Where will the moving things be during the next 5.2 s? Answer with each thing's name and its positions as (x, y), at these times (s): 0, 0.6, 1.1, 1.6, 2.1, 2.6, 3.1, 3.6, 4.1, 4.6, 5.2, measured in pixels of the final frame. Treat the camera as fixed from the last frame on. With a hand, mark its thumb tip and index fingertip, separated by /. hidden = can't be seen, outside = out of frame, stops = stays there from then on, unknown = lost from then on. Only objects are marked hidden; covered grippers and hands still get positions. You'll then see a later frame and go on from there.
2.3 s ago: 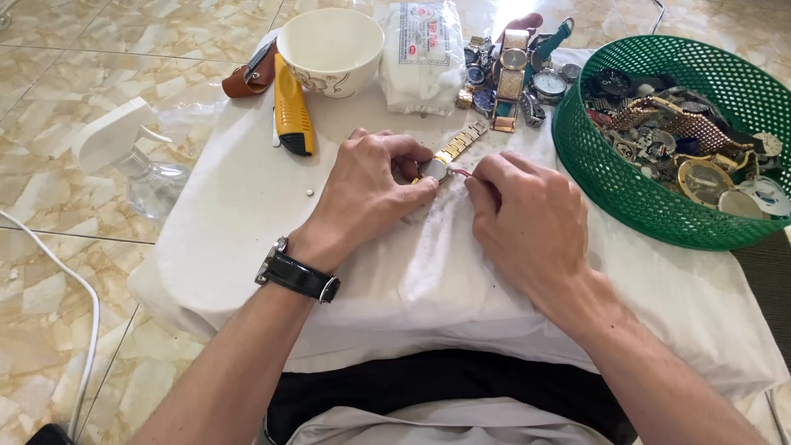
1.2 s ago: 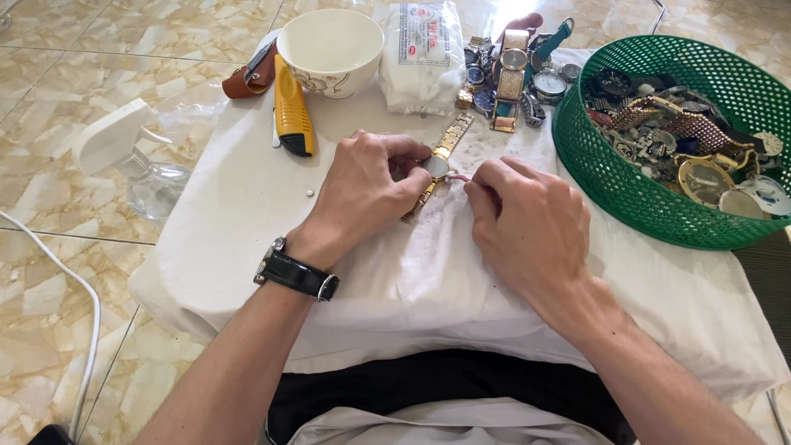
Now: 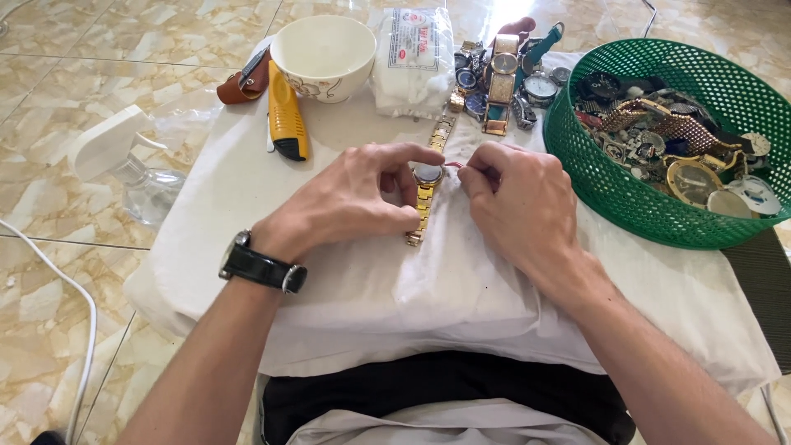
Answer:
red tweezers with cotton tip: (459, 166) (461, 167) (468, 176) (463, 183) (469, 179) (447, 196) (448, 182) (444, 178) (457, 183) (439, 165) (467, 179)
left hand: (409, 223)/(442, 166) (419, 184)/(429, 160) (426, 179)/(431, 162) (425, 179)/(432, 161) (425, 179)/(433, 162) (417, 172)/(433, 156) (438, 211)/(437, 158) (432, 196)/(434, 159) stops
right hand: (470, 173)/(468, 181) (472, 174)/(467, 182) (479, 186)/(475, 194) (471, 189)/(474, 196) (474, 183)/(478, 192) (455, 196)/(452, 207) (455, 181)/(454, 194) (445, 177)/(452, 186) (462, 185)/(469, 196) (446, 171)/(447, 173) (472, 182)/(481, 195)

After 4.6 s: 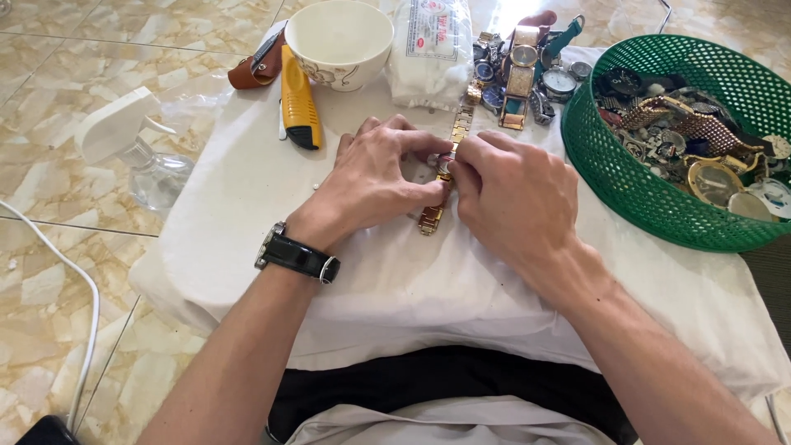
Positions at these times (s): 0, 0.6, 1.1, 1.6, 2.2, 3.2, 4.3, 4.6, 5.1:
red tweezers with cotton tip: (450, 157) (480, 173) (488, 169) (481, 177) (486, 161) (478, 184) (452, 209) (446, 222) (436, 227)
left hand: (447, 191)/(449, 154) (448, 193)/(449, 155) (445, 191)/(450, 152) (449, 192)/(450, 153) (449, 191)/(450, 151) (447, 166)/(449, 151) (453, 170)/(445, 147) stops
right hand: (457, 163)/(458, 166) (485, 175)/(493, 189) (491, 173)/(499, 182) (482, 180)/(489, 188) (490, 165)/(495, 172) (483, 187)/(487, 197) (457, 211)/(462, 221) (456, 222)/(458, 234) (446, 227)/(449, 240)

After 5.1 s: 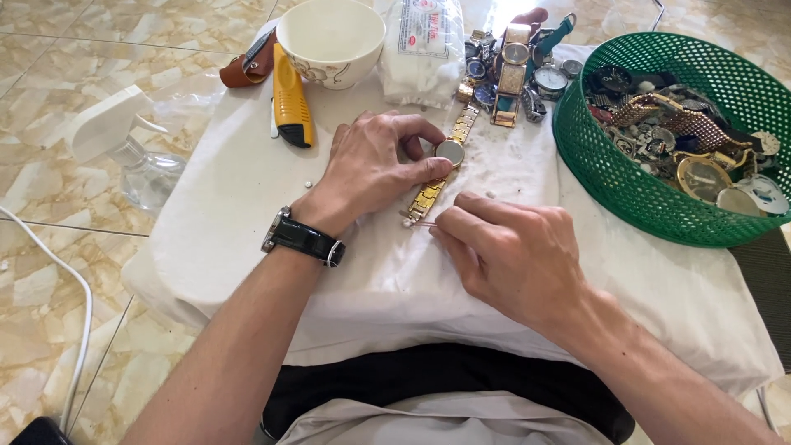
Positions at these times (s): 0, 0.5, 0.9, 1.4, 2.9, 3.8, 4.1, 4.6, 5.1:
red tweezers with cotton tip: (431, 225) (451, 192) (448, 205) (458, 192) (451, 183) (444, 189) (452, 186) (446, 193) (444, 194)
left hand: (448, 168)/(439, 147) (448, 170)/(440, 147) (450, 168)/(440, 147) (448, 161)/(442, 153) (436, 162)/(442, 154) (437, 158)/(445, 152) (423, 209)/(437, 157) (426, 218)/(441, 169) (429, 218)/(442, 167)
right hand: (441, 225)/(444, 238) (454, 195)/(460, 205) (452, 209)/(456, 215) (461, 197)/(470, 206) (449, 203)/(456, 208) (445, 193)/(455, 199) (456, 193)/(465, 196) (458, 195)/(457, 199) (454, 199)/(455, 198)

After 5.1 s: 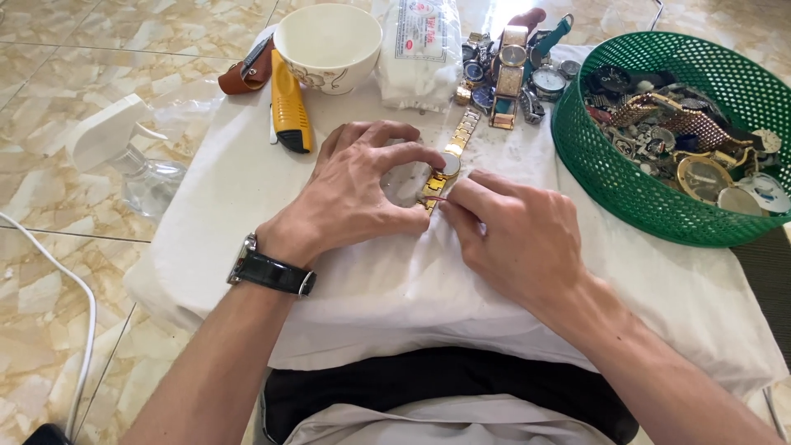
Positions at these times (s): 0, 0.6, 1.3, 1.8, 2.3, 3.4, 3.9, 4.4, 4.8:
red tweezers with cotton tip: (442, 199) (449, 202) (444, 200) (444, 202) (450, 194) (454, 193) (472, 185) (457, 192) (447, 207)
right hand: (452, 204)/(453, 203) (458, 207)/(459, 209) (455, 207)/(454, 206) (454, 208)/(454, 209) (455, 197)/(460, 204) (460, 198)/(466, 201) (480, 188)/(486, 194) (458, 193)/(466, 201) (455, 206)/(455, 214)

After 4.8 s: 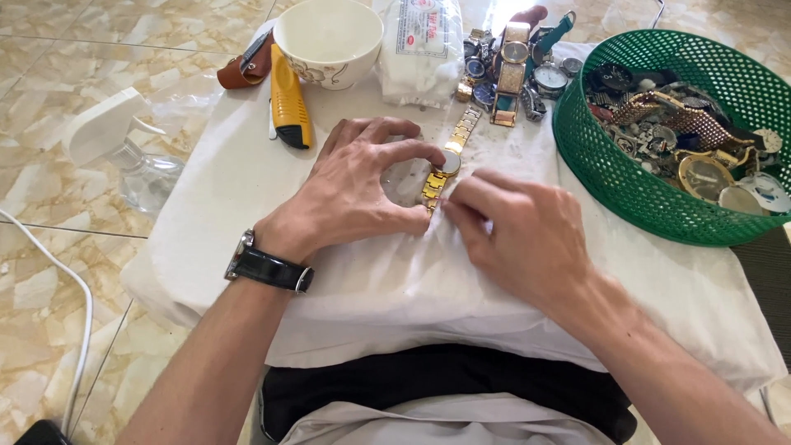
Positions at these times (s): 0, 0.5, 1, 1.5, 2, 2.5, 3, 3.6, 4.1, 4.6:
red tweezers with cotton tip: (447, 203) (457, 182) (451, 176) (473, 170) (466, 180) (465, 183) (456, 180) (460, 174) (458, 181) (445, 191)
left hand: (424, 227)/(441, 169) (428, 199)/(434, 177) (437, 203)/(417, 170) (429, 186)/(425, 171) (429, 186)/(430, 175) (427, 187)/(432, 173) (430, 189)/(435, 178) (449, 209)/(433, 156) (455, 232)/(444, 150) (455, 232)/(445, 151)
right hand: (456, 202)/(456, 210) (465, 189)/(467, 191) (456, 184)/(463, 188) (458, 180)/(470, 181) (449, 189)/(452, 179) (449, 191)/(451, 180) (447, 191)/(451, 183) (465, 173)/(464, 174) (465, 184)/(470, 186) (456, 191)/(459, 196)

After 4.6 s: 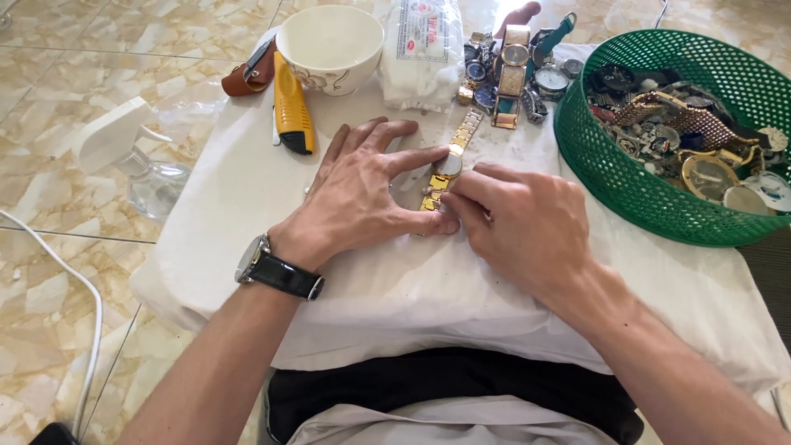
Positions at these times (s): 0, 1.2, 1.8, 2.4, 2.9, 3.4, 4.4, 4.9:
red tweezers with cotton tip: (446, 194) (456, 198) (444, 208) (461, 195) (458, 199) (451, 192) (458, 173) (460, 166)
left hand: (456, 235)/(446, 155) (453, 254)/(445, 150) (453, 256)/(447, 153) (453, 257)/(445, 152) (452, 256)/(445, 151) (439, 229)/(441, 154) (427, 204)/(436, 158) (434, 204)/(436, 158)
right hand: (456, 195)/(460, 199) (460, 197)/(463, 209) (455, 205)/(459, 215) (464, 196)/(470, 203) (463, 200)/(466, 206) (464, 175)/(472, 179) (463, 174)/(472, 182) (464, 165)/(474, 180)

